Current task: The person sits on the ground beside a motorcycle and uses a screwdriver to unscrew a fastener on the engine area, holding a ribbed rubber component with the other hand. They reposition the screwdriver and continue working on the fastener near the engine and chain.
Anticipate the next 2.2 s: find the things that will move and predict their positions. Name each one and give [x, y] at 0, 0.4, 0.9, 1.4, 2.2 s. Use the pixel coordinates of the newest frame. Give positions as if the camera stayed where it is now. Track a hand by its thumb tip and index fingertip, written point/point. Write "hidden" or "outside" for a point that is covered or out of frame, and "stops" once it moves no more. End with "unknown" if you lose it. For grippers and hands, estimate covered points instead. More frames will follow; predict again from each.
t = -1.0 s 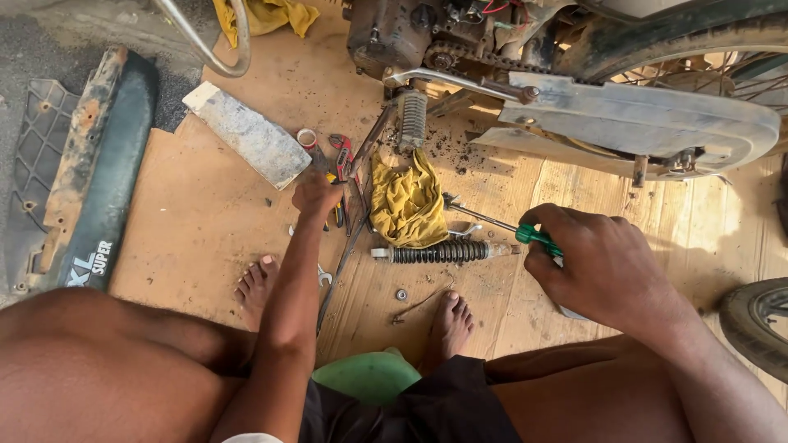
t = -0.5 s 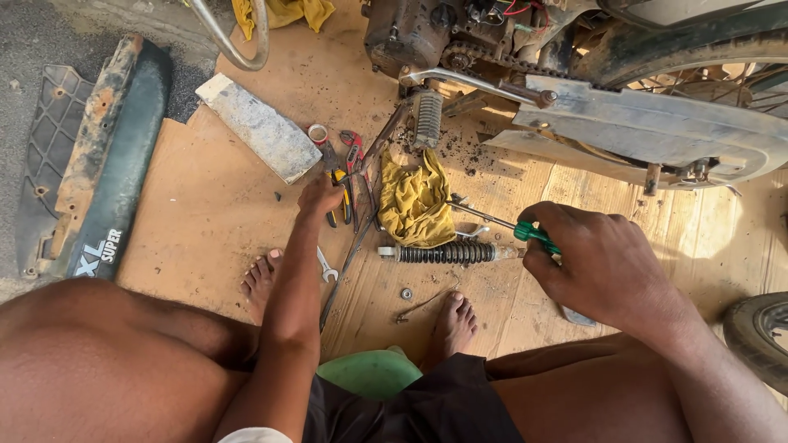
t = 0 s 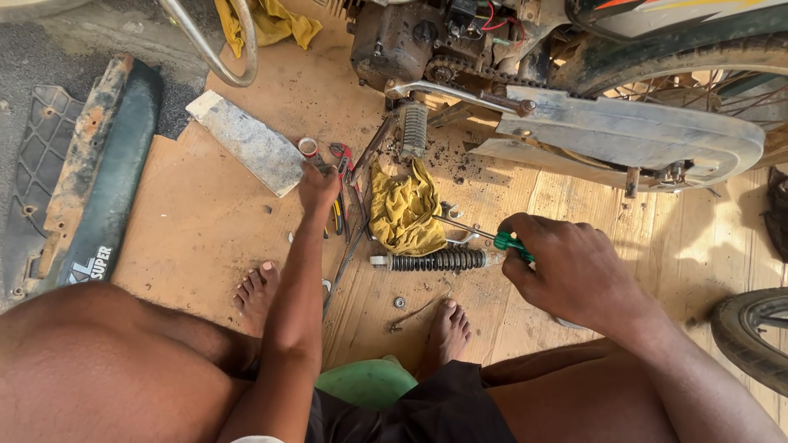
green-handled screwdriver: [495, 237] [456, 165] [381, 119] stops
left hand: [333, 165]/[312, 164] [350, 129]/[351, 137] [382, 112]/[387, 99] [379, 112]/[385, 100] [383, 108]/[390, 91]
right hand: [511, 255]/[508, 231] [471, 183]/[475, 174] [379, 141]/[391, 132] [375, 136]/[391, 128] [379, 135]/[390, 123]

